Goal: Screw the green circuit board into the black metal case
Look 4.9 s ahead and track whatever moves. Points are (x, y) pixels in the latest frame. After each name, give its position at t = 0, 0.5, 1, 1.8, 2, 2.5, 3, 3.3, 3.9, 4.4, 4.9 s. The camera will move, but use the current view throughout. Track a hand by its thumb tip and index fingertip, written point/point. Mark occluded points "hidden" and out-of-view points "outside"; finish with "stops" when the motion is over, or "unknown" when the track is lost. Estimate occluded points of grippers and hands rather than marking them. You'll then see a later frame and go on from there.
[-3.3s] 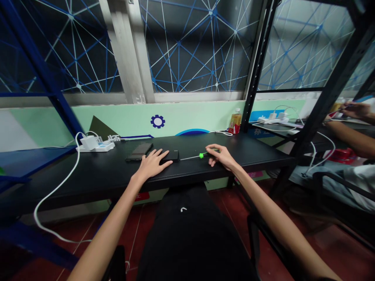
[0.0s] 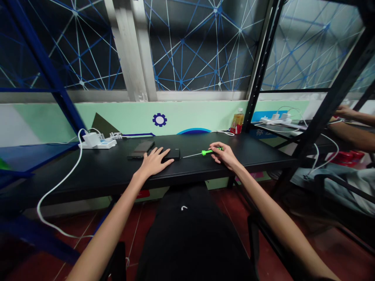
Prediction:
green-handled screwdriver: (204, 153) (205, 152) (207, 149) (215, 143) (214, 143) (214, 144) (213, 144) (211, 148) (210, 150) (209, 151) (204, 153)
left hand: (173, 159)/(169, 150) (181, 159)/(181, 156) (181, 159)/(183, 162) (169, 154)/(172, 148) (163, 159)/(167, 149) (173, 152)/(166, 150) (164, 160)/(168, 157) (156, 172)/(165, 162) (169, 172)/(175, 158) (176, 167)/(175, 153) (174, 164)/(174, 153)
right hand: (211, 148)/(211, 147) (212, 147)/(213, 147) (216, 144)/(216, 145) (225, 142)/(226, 142) (224, 142)/(225, 143) (222, 142)/(224, 143) (221, 142)/(224, 144) (219, 144)/(221, 145) (217, 145)/(218, 146) (216, 145)/(218, 147) (211, 148)/(210, 149)

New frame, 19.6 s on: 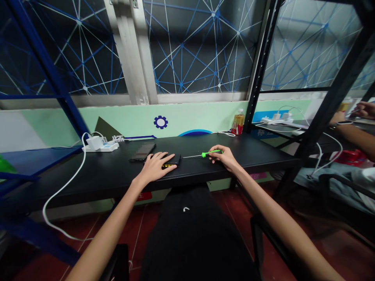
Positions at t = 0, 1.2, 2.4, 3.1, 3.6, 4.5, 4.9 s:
black metal case: (169, 161) (160, 164) (167, 164) (167, 160) stops

